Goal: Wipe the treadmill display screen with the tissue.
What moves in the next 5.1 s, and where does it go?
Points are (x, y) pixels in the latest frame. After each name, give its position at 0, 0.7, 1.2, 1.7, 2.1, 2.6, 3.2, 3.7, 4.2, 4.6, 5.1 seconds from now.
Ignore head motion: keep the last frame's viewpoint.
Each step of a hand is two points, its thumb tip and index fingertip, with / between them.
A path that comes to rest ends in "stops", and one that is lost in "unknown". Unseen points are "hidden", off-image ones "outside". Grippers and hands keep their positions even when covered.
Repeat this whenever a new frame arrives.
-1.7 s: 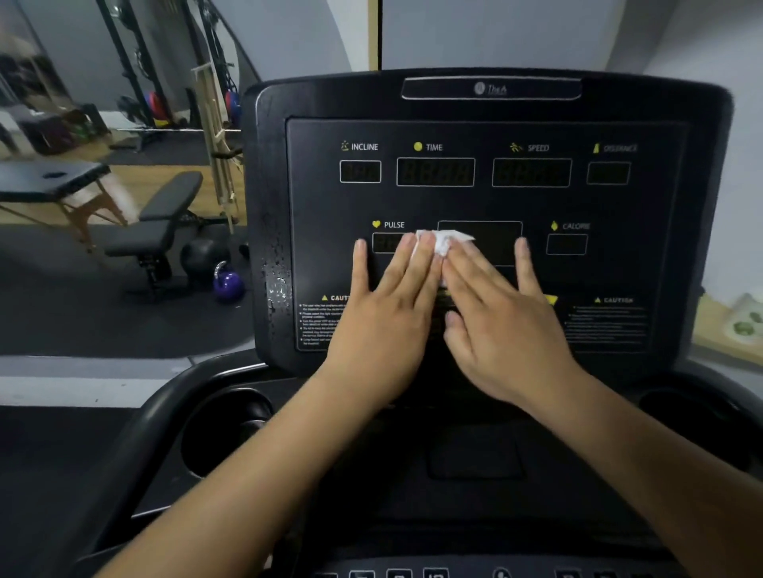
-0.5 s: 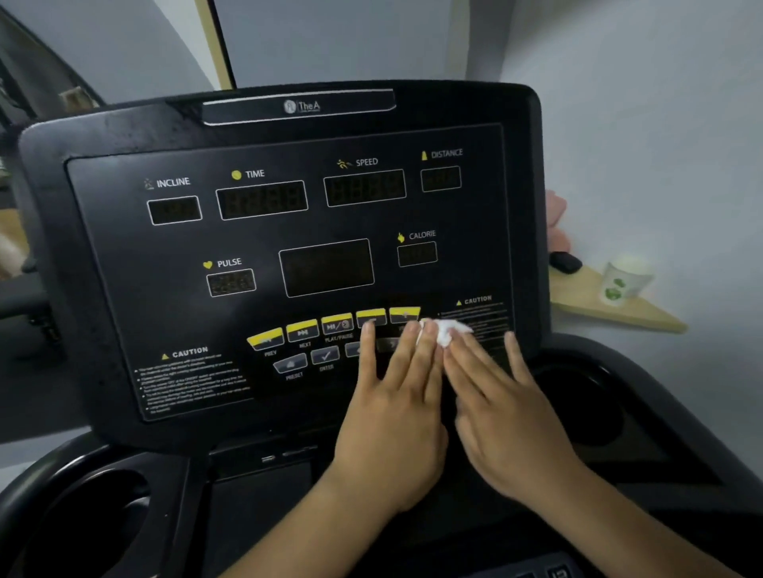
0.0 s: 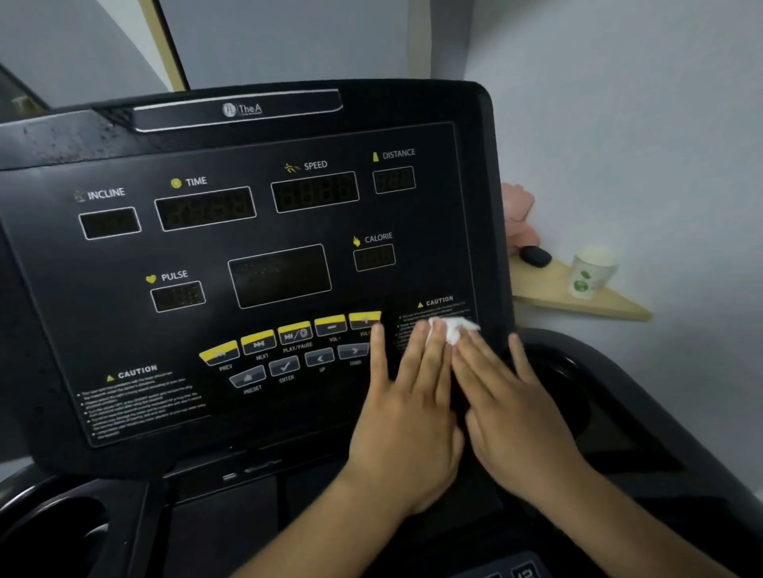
white tissue: (453, 330) (454, 222) (283, 219) (47, 301) outside (79, 451) (142, 452) (273, 407) (283, 318) (214, 348) (308, 309)
left hand: (459, 408)/(444, 335) (464, 302)/(447, 236) (306, 301)/(281, 238) (82, 392)/(61, 324) outside (27, 552)/(80, 455) (113, 557)/(144, 471) (244, 492)/(267, 420) (271, 403)/(277, 335) (192, 406)/(198, 363) (321, 365)/(289, 307)
right hand: (472, 405)/(452, 347) (473, 294)/(456, 236) (313, 292)/(293, 228) (102, 373)/(71, 308) (30, 343)/outside (111, 518)/(101, 454) (138, 542)/(158, 464) (279, 478)/(292, 418) (298, 394)/(292, 329) (242, 403)/(236, 351) (332, 366)/(324, 316)

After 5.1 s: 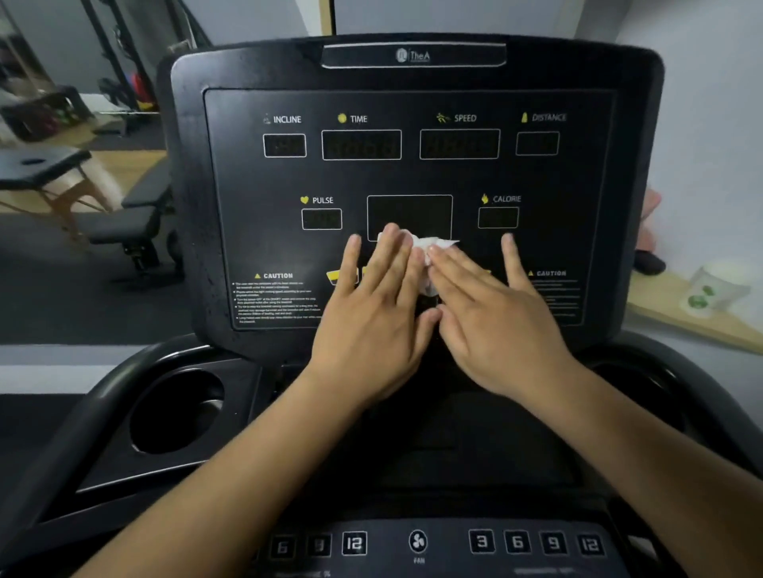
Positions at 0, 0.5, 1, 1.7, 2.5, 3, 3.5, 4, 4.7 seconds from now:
white tissue: (427, 253) (488, 280) (525, 306) (613, 294) (628, 138) (550, 337) (433, 339) (272, 338) (204, 67)
left hand: (431, 304)/(409, 249) (470, 339)/(473, 284) (529, 377)/(511, 320) (619, 368)/(594, 305) (635, 215)/(616, 152) (538, 399)/(534, 349) (405, 402)/(412, 351) (246, 399)/(253, 349) (201, 138)/(207, 75)
right hand: (440, 308)/(436, 264) (508, 330)/(497, 285) (539, 346)/(532, 312) (606, 351)/(602, 309) (621, 207)/(618, 163) (583, 380)/(547, 350) (491, 370)/(448, 337) (299, 387)/(297, 344) (227, 141)/(227, 88)

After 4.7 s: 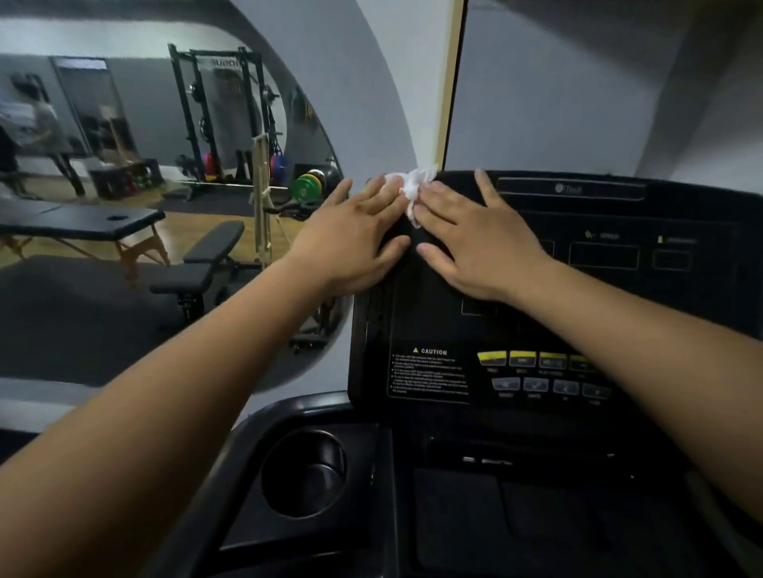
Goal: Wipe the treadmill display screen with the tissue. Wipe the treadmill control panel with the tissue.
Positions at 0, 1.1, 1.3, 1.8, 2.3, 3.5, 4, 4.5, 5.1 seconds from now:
white tissue: (412, 188) (553, 405) (599, 290) (664, 378) (756, 337) (694, 491) (707, 565) (703, 543) (693, 535)
left hand: (403, 239)/(405, 191) (563, 492)/(544, 423) (608, 367)/(576, 311) (687, 462)/(657, 393) (732, 382)/(721, 349) (689, 533)/(696, 513) (691, 559)/(686, 544) (687, 535)/(674, 499) (696, 565)/(676, 557)
right hand: (422, 242)/(416, 201) (576, 486)/(560, 423) (612, 360)/(603, 312) (677, 452)/(663, 395) outside/(749, 357) (717, 526)/(697, 510) (725, 565)/(695, 548) (718, 530)/(745, 531) (748, 576)/outside

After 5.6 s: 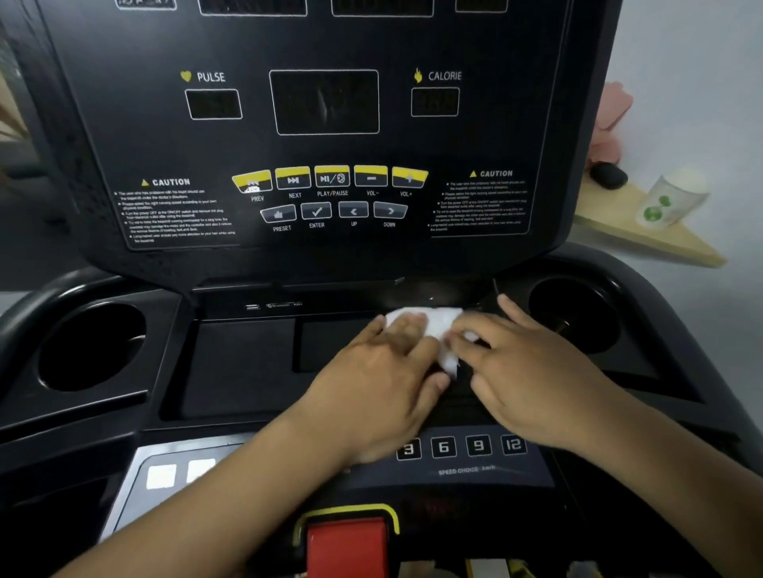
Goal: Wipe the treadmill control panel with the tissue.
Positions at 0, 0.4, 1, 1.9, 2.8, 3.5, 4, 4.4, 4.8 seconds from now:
white tissue: (432, 330) (433, 316) (455, 348) (461, 330) (450, 362) (358, 381) (196, 382) (213, 356) (226, 358)
left hand: (439, 375)/(422, 359) (465, 385)/(450, 323) (452, 395)/(449, 371) (467, 375)/(460, 347) (431, 410)/(440, 379) (343, 423)/(354, 402) (220, 445)/(222, 407) (223, 403)/(223, 379) (221, 407)/(231, 380)
right hand: (475, 369)/(456, 347) (466, 370)/(439, 322) (460, 384)/(472, 342) (451, 350)/(473, 352) (461, 410)/(451, 362) (329, 416)/(366, 400) (171, 447)/(213, 369) (170, 414)/(228, 356) (183, 417)/(233, 358)

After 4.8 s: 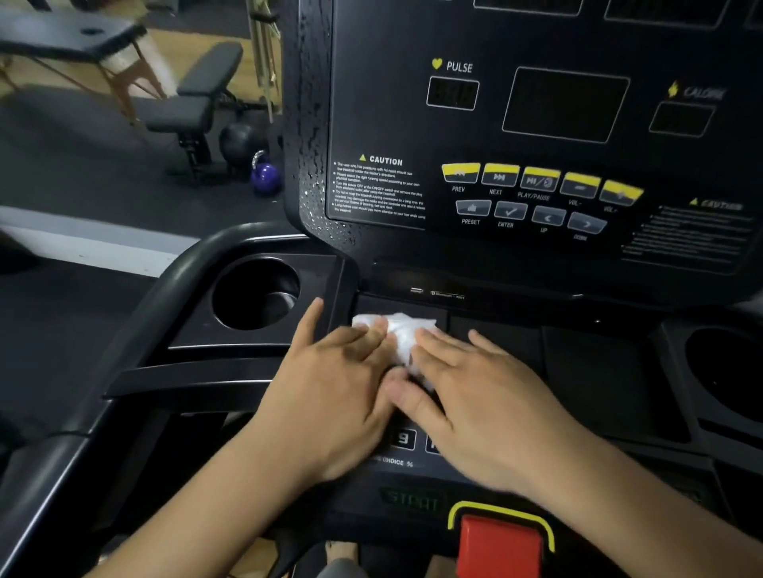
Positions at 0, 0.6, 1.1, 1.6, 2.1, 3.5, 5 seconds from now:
white tissue: (399, 335) (388, 310) (373, 305) (360, 302) (353, 292) (381, 323) (336, 390)
left hand: (392, 379)/(383, 355) (398, 361)/(387, 316) (381, 360)/(371, 315) (354, 354)/(359, 324) (346, 334)/(371, 307) (382, 368)/(379, 355) (291, 425)/(327, 398)
right hand: (389, 382)/(399, 335) (385, 360)/(386, 313) (367, 353)/(373, 307) (338, 369)/(357, 322) (331, 362)/(350, 314) (381, 404)/(383, 349) (327, 420)/(327, 370)

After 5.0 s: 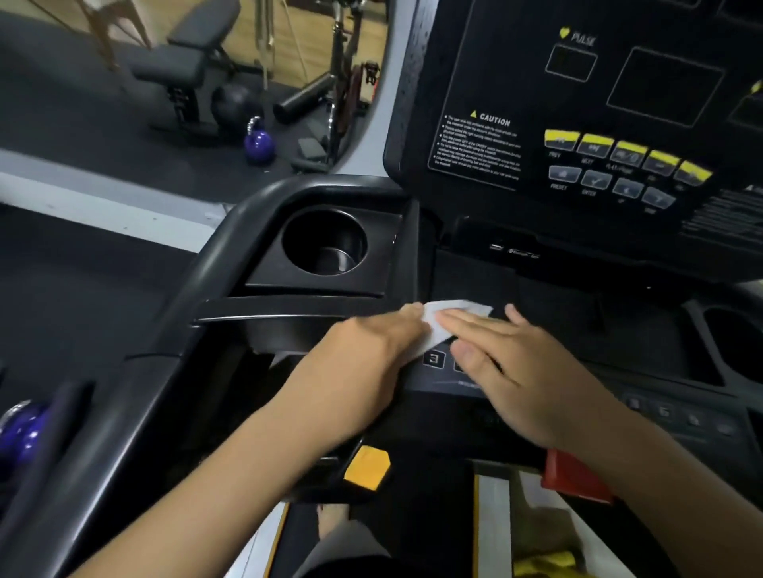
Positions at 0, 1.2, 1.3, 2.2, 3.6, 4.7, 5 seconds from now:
white tissue: (446, 322) (447, 421) (440, 373) (447, 386) (409, 387) (524, 401) (551, 398)
left hand: (393, 353)/(429, 331) (429, 474)/(429, 423) (432, 421)/(426, 366) (464, 495)/(443, 404) (501, 512)/(418, 402) (552, 546)/(530, 410) (574, 540)/(561, 409)
right hand: (459, 339)/(429, 306) (457, 521)/(451, 436) (443, 451)/(441, 370) (497, 440)/(470, 373) (438, 448)/(418, 382) (541, 468)/(533, 401) (568, 460)/(558, 397)

